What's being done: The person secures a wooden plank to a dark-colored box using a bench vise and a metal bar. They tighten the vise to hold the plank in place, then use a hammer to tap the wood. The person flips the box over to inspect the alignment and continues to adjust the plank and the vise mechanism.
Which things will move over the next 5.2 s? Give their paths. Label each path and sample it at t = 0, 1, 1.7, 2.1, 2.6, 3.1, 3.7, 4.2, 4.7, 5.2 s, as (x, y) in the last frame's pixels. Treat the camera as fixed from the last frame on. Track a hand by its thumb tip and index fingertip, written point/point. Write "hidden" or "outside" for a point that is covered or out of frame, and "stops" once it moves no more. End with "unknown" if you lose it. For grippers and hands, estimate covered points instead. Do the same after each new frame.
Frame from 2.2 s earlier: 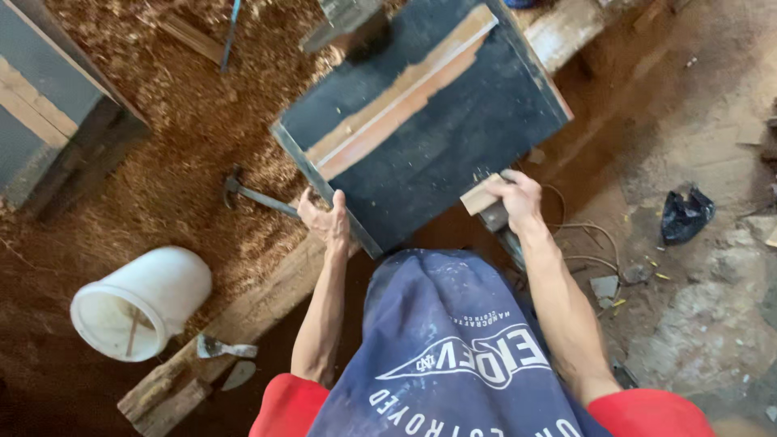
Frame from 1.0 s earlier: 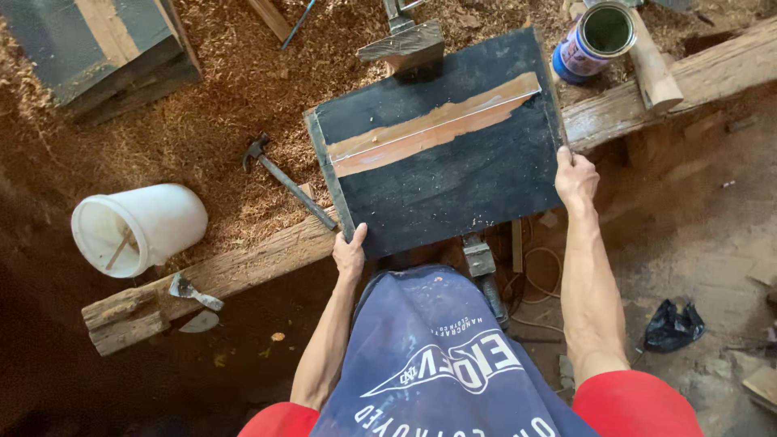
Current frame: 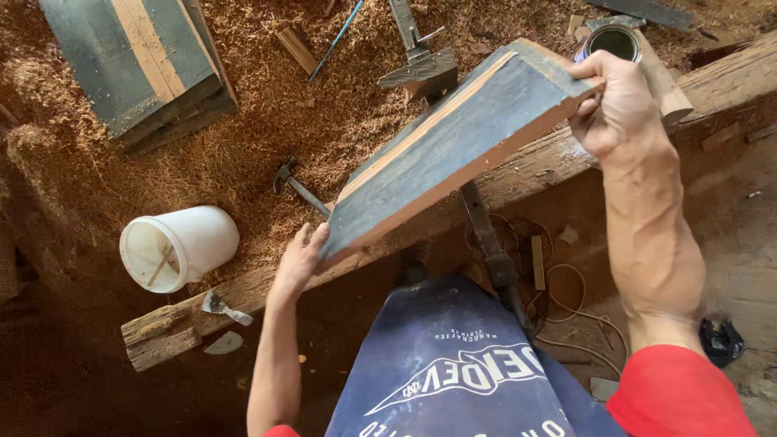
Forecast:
dark wooden panel with a pale glued seam: (455, 152) (298, 124) (242, 160) (384, 150) (456, 168) (449, 148) (449, 151) (444, 158) (454, 138) (448, 140)
left hand: (330, 223)/(310, 218) (255, 168)/(229, 166) (98, 217)/(90, 216) (267, 238)/(253, 218) (378, 266)/(377, 260) (382, 240)/(382, 245) (380, 237)/(377, 244) (433, 216)/(419, 192) (485, 185)/(482, 160) (484, 185)/(480, 159)
right hand: (583, 67)/(585, 71) (366, 204)/(362, 212) (352, 243)/(347, 235) (513, 151)/(530, 123) (548, 116)/(553, 105) (540, 98)/(553, 87) (567, 160)/(572, 177) (558, 159)/(562, 170) (550, 159)/(559, 167) (550, 160)/(555, 167)

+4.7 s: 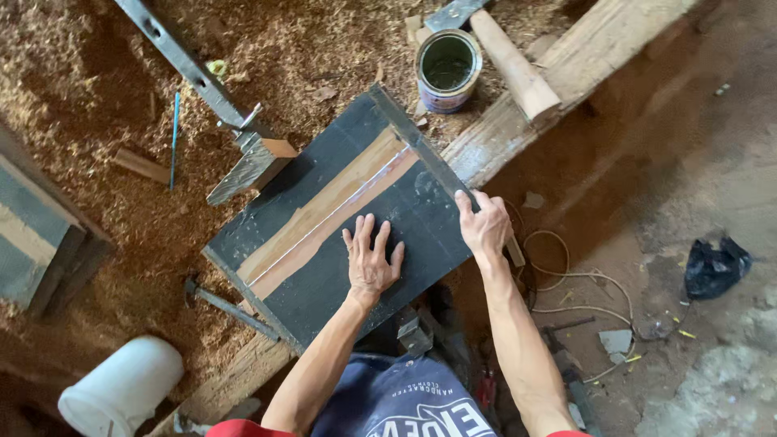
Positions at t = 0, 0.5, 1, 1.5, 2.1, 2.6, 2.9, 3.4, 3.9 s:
dark wooden panel with a pale glued seam: (344, 218) (340, 220) (351, 225) (328, 260) (349, 221) (333, 223) (371, 219) stops
metal crank bar of the vise clamp: hidden hidden hidden (515, 403) (500, 357) (499, 379) (423, 412) (503, 385) hidden
left hand: (400, 246)/(386, 223) (399, 246)/(384, 223) (399, 255)/(386, 233) (384, 287)/(376, 259) (387, 295)/(417, 277) (375, 296)/(397, 270) (384, 312)/(389, 287) (433, 315)/(400, 287) (443, 279)/(421, 277)
right hand: (458, 194)/(475, 192) (458, 195)/(471, 193) (484, 244)/(500, 227) (509, 388)/(521, 387) (514, 343)/(500, 341) (480, 393)/(481, 380) (425, 418)/(421, 406) (464, 417)/(459, 392) (610, 307)/(598, 280)

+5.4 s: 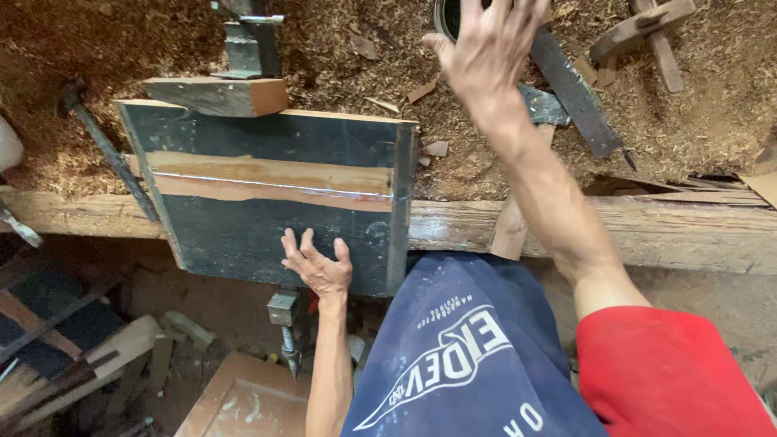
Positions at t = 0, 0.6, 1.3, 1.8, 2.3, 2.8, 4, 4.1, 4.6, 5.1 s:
dark wooden panel with a pale glued seam: (277, 194) (259, 262) (182, 376) outside stops
small rectangular wooden block: hidden hidden (350, 278) (271, 269) (275, 265) (286, 244) (297, 228) (295, 227) stops
metal crank bar of the vise clamp: hidden hidden hidden hidden hidden hidden (231, 353) (269, 394) (252, 310) (224, 332)
left hand: (339, 239)/(309, 231) (326, 255)/(290, 247) (305, 276)/(283, 258) (256, 262)/(257, 245) (270, 255)/(281, 244) (267, 244)/(282, 238) (272, 225)/(288, 219) (269, 224)/(284, 217) stops

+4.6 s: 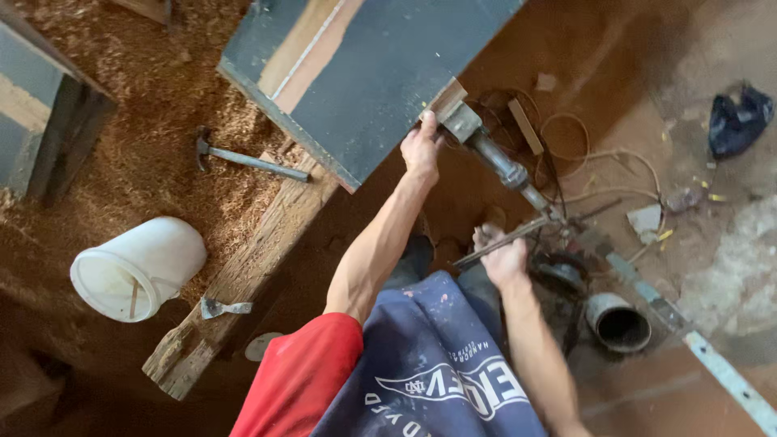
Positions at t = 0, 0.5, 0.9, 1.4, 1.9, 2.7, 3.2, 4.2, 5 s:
metal crank bar of the vise clamp: (504, 240) (502, 251) (525, 247) (541, 283) (520, 275) (589, 211) (569, 194) (557, 193) (544, 190)
left hand: (427, 114)/(431, 116) (427, 111)/(432, 114) (415, 115)/(430, 126) (422, 113)/(435, 119) (445, 150)/(438, 103) (425, 148)/(453, 125) (423, 146)/(453, 123) (427, 140)/(457, 110) (428, 134)/(458, 109)
right hand: (526, 225)/(490, 226) (483, 253)/(524, 238) (496, 263)/(530, 249) (551, 294)/(537, 274) (489, 275)/(506, 272) (641, 163)/(627, 186) (596, 138)/(614, 126) (557, 150)/(563, 142) (522, 220)/(543, 203)

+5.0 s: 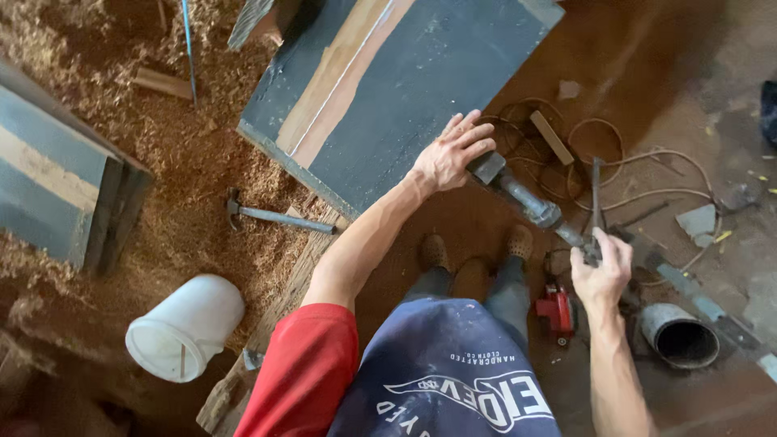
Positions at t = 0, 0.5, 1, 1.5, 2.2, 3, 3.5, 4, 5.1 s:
metal crank bar of the vise clamp: (596, 212) (585, 223) (593, 243) (584, 315) (591, 312) (666, 272) (694, 223) (707, 202) (593, 288)
left hand: (463, 169)/(493, 142) (466, 158)/(493, 134) (464, 152)/(492, 123) (463, 142)/(496, 114) (539, 206)/(559, 197) (552, 210)/(568, 202) (569, 206)/(580, 200) (565, 206)/(586, 189) (564, 214)/(581, 192)
right hand: (575, 246)/(597, 227) (583, 247)/(586, 246) (563, 291)/(568, 300) (551, 356)/(558, 375) (563, 346)/(571, 351) (713, 248)/(706, 255) outside/(767, 179) outside (543, 302)/(567, 291)

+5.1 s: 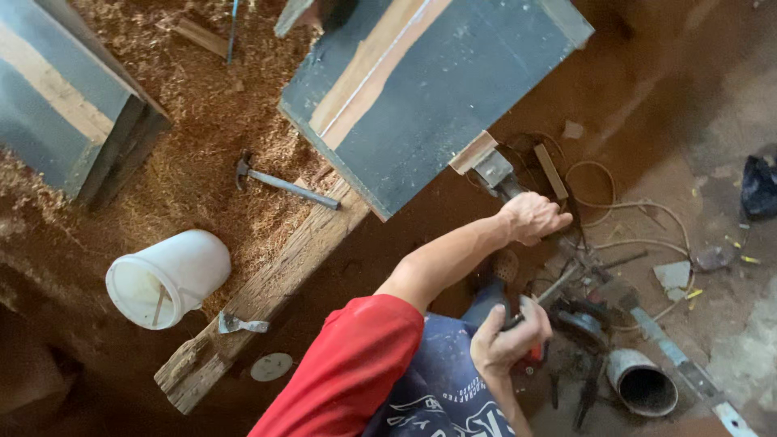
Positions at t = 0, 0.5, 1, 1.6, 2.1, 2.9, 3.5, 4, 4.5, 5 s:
dark wooden panel with a pale glued seam: (425, 79) (425, 79) (425, 79) (425, 79) (425, 79) (270, 19) (292, 101) (314, 123) stops
metal crank bar of the vise clamp: (543, 297) (545, 285) (617, 257) (523, 318) hidden hidden hidden hidden hidden hidden
large tapered weathered wooden block: (300, 16) (300, 16) (300, 16) (300, 16) (300, 16) outside (229, 36) (229, 36) hidden hidden
left hand: (534, 236)/(553, 219) (531, 237)/(537, 226) (520, 244)/(526, 235) (515, 242)/(536, 225) (366, 189)/(343, 181) (352, 181)/(354, 182) (364, 206)/(359, 210) (360, 242)/(358, 244) (343, 266)/(343, 262) (357, 305)/(361, 306)
right hand: (495, 304)/(519, 296) (484, 296)/(490, 295) (672, 209)/(649, 212) (552, 274)/(557, 270) (404, 190)/(409, 179) outside (272, 153)/(280, 151) (335, 193)/(340, 197) (330, 274)/(319, 271) (342, 313)/(330, 300)

